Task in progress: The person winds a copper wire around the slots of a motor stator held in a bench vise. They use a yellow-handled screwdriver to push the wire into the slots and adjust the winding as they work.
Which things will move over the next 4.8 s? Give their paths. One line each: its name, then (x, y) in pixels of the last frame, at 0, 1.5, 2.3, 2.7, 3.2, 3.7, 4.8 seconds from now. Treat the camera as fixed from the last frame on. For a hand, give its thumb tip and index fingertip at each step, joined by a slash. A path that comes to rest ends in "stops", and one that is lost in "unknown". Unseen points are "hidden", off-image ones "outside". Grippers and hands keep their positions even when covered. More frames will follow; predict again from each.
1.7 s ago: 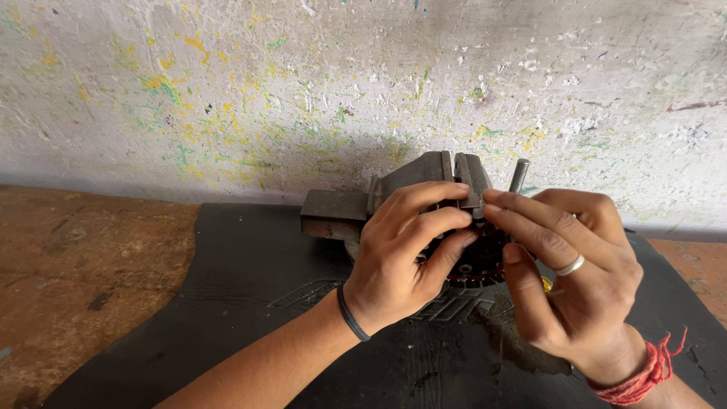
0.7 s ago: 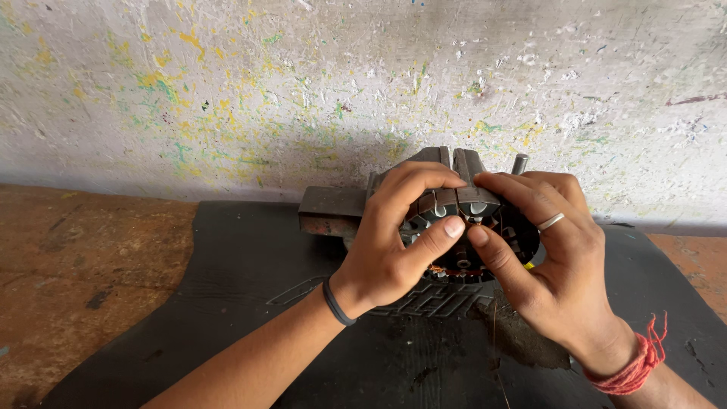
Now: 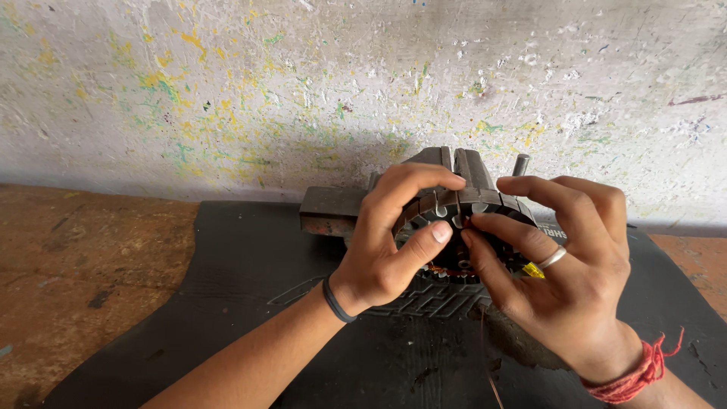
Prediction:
yellow-handled screwdriver: (534, 270) (534, 270) (534, 270) (534, 270) (534, 270) (534, 270) (648, 188)
copper wire: (483, 329) (488, 337) (480, 270) (468, 253) (456, 273) (451, 321) (451, 321)
left hand: (446, 229)/(452, 190) (463, 231)/(455, 204) (467, 230)/(456, 175) (467, 234)/(459, 178) (471, 233)/(462, 189) (472, 233)/(462, 184) (468, 231)/(440, 188)
right hand: (474, 233)/(480, 213) (483, 233)/(502, 240) (496, 272)/(496, 265) (474, 313)/(486, 313) (442, 393)/(451, 380) (586, 181)/(580, 191) (641, 192)/(623, 176)

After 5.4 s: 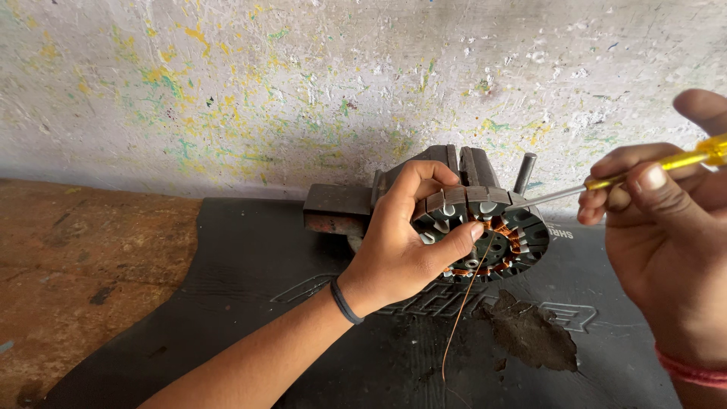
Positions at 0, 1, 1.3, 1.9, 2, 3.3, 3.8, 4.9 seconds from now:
yellow-handled screwdriver: (665, 165) (627, 209) (607, 234) (605, 187) (601, 192) (626, 292) (608, 309) (610, 308)
left hand: (477, 227)/(456, 186) (477, 228)/(471, 187) (478, 229)/(471, 189) (475, 227)/(476, 184) (474, 228)/(476, 182) (480, 227)/(482, 186) stops
right hand: (657, 165)/(676, 124) (593, 201)/(614, 180) (572, 229)/(630, 165) (548, 185)/(546, 179) (542, 191)/(537, 198) (564, 258)/(588, 245) (554, 258)/(567, 257) (556, 267)/(573, 260)

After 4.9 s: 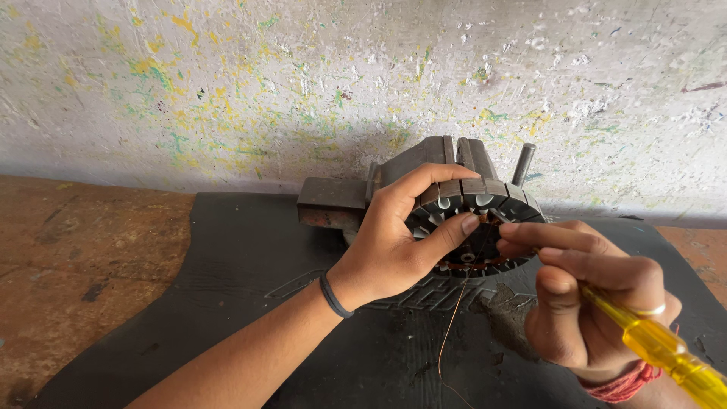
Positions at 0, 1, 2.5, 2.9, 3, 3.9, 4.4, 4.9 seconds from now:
yellow-handled screwdriver: (608, 307) (609, 208) (611, 160) (584, 247) (575, 270) (546, 208) stops
left hand: (476, 222)/(476, 181) (468, 224)/(474, 170) (463, 239)/(486, 225) (447, 231)/(449, 170) (446, 225)/(442, 169) (446, 231)/(474, 215) (452, 231)/(448, 163) (468, 219)/(456, 163)
right hand: (552, 262)/(571, 255) (558, 204)/(571, 185) (592, 173)/(594, 181) (575, 269)/(603, 272) (550, 249)/(572, 251) (473, 264)/(480, 267) (494, 252)/(497, 249) (479, 251)/(484, 210)

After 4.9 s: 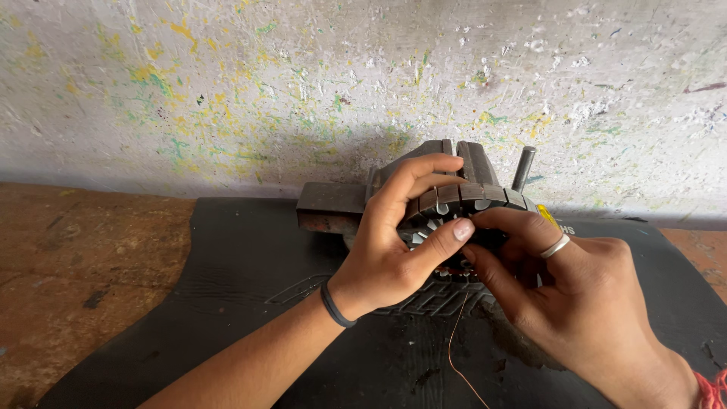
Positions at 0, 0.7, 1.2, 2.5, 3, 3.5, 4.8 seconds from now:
copper wire: (458, 320) (457, 352) (456, 281) (475, 249) (493, 237) (486, 244) (484, 245)
left hand: (468, 227)/(455, 170) (470, 225)/(461, 173) (467, 233)/(481, 207) (463, 242)/(465, 193) (463, 244)/(462, 184) (470, 246)/(466, 185) (432, 255)/(472, 212)
right hand: (480, 259)/(485, 218) (479, 253)/(499, 245) (457, 311)/(456, 303) (490, 247)/(508, 231) (502, 236)/(522, 216) (491, 243)/(509, 229) (499, 248)/(501, 234)

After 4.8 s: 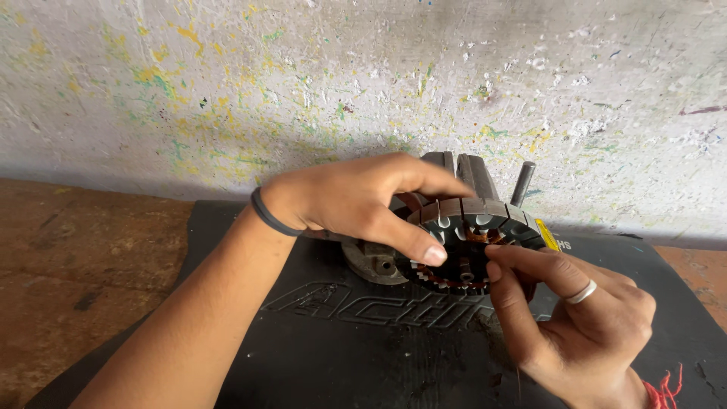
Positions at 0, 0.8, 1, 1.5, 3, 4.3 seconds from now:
yellow-handled screwdriver: (549, 237) (549, 237) (549, 237) (549, 237) (646, 197) (571, 158)
copper wire: (486, 254) (474, 265) (470, 277) (457, 308) (453, 326) (453, 326)
left hand: (436, 262)/(476, 221) (471, 248)/(475, 213) (459, 251)/(459, 228) (481, 247)/(496, 198) (475, 260)/(499, 208) (476, 258)/(503, 200)
right hand: (501, 257)/(504, 244) (490, 265)/(490, 255) (488, 287)/(489, 283) (437, 354)/(436, 349) (641, 207)/(633, 212) (567, 174)/(552, 140)

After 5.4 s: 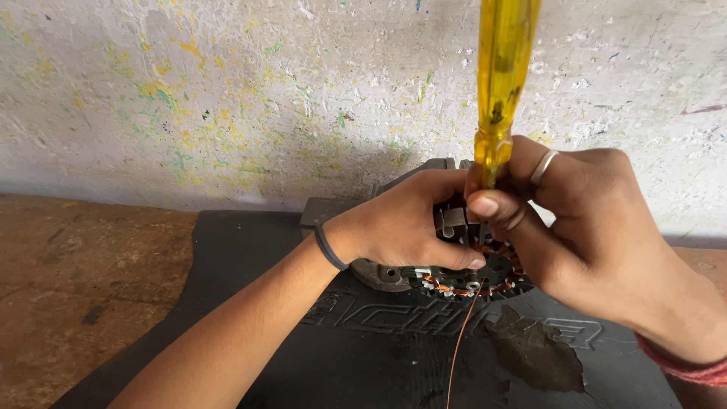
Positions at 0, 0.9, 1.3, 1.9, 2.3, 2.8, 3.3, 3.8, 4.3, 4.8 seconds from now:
yellow-handled screwdriver: (491, 170) (647, 149) (594, 233) (578, 260) (558, 297) stops
copper wire: (461, 332) (461, 332) (461, 332) (461, 332) (477, 314) (506, 265) (498, 242) (510, 259) (512, 247) (487, 236)
left hand: (477, 268)/(499, 217) (480, 271)/(497, 216) (487, 265)/(474, 238) (452, 257)/(494, 190) (444, 282)/(510, 273) (452, 303)/(471, 279) (483, 226)/(472, 211) (493, 250)/(480, 243) (499, 228)/(495, 222) (469, 212)/(487, 212)
right hand: (489, 198)/(482, 192) (718, 91)/(651, 113) (594, 245)/(600, 247) (552, 265)/(553, 280) (466, 329)/(477, 333) (528, 265)/(526, 262) (521, 258)/(526, 253) (521, 272)/(544, 259) (496, 293)/(510, 260) (499, 274)/(514, 236)

